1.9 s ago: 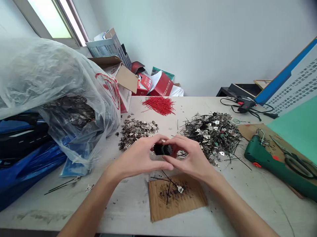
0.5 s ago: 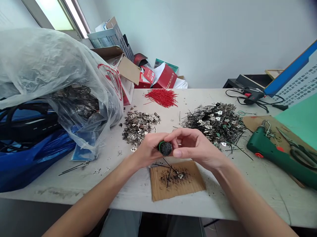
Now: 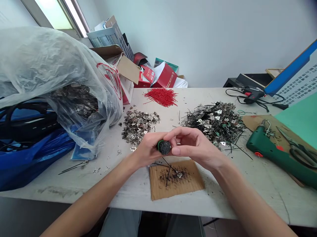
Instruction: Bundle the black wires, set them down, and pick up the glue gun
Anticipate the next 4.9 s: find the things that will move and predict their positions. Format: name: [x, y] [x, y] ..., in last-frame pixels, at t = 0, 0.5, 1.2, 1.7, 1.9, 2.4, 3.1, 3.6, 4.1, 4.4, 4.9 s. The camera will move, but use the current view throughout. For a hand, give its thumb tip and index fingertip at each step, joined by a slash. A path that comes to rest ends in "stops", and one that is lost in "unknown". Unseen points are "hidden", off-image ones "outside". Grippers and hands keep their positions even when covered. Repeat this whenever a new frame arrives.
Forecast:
bundle of black wires: [164, 147] [164, 147] [165, 148] [164, 148] [164, 148] [164, 141] [168, 138] [167, 137] [170, 138] stops
left hand: [179, 152]/[167, 154] [177, 150]/[169, 152] [177, 151]/[170, 151] [175, 150]/[168, 151] [175, 149]/[168, 151] [169, 143]/[168, 143] [174, 153]/[175, 134] [175, 148]/[173, 132] [178, 152]/[176, 134] [178, 153]/[177, 135] [173, 137]/[176, 134]
right hand: [171, 153]/[166, 141] [170, 153]/[167, 143] [169, 152]/[168, 144] [169, 153]/[167, 145] [168, 152]/[168, 146] [163, 151]/[163, 138] [176, 130]/[165, 130] [175, 132]/[162, 124] [167, 141]/[159, 132] [167, 142]/[158, 133] [163, 147]/[158, 133]

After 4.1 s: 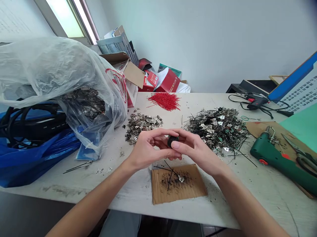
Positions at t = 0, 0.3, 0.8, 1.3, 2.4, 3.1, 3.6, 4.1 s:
bundle of black wires: [173, 142] [172, 142] [174, 141] [174, 142] [175, 139] [173, 139] [170, 142] [159, 141]
left hand: [181, 156]/[179, 138] [181, 157]/[180, 138] [176, 140]/[179, 137] [178, 141]/[179, 138] [179, 147]/[176, 129] [173, 152]/[172, 130] [177, 138]/[179, 135] [173, 140]/[165, 148]
right hand: [170, 144]/[163, 135] [170, 145]/[161, 136] [167, 150]/[162, 136] [167, 154]/[164, 140] [169, 155]/[170, 123] [166, 157]/[166, 125] [165, 151]/[165, 131] [178, 136]/[180, 144]

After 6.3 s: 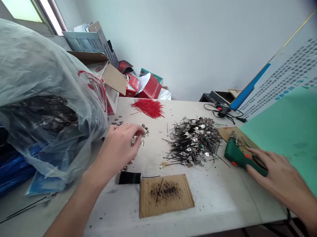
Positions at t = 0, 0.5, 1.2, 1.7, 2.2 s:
green glue gun: hidden hidden [229, 149] [303, 162] [299, 196]
left hand: [140, 135]/[143, 134] [137, 142]/[142, 142] [233, 220]/[222, 203] [154, 192]/[164, 187] unknown

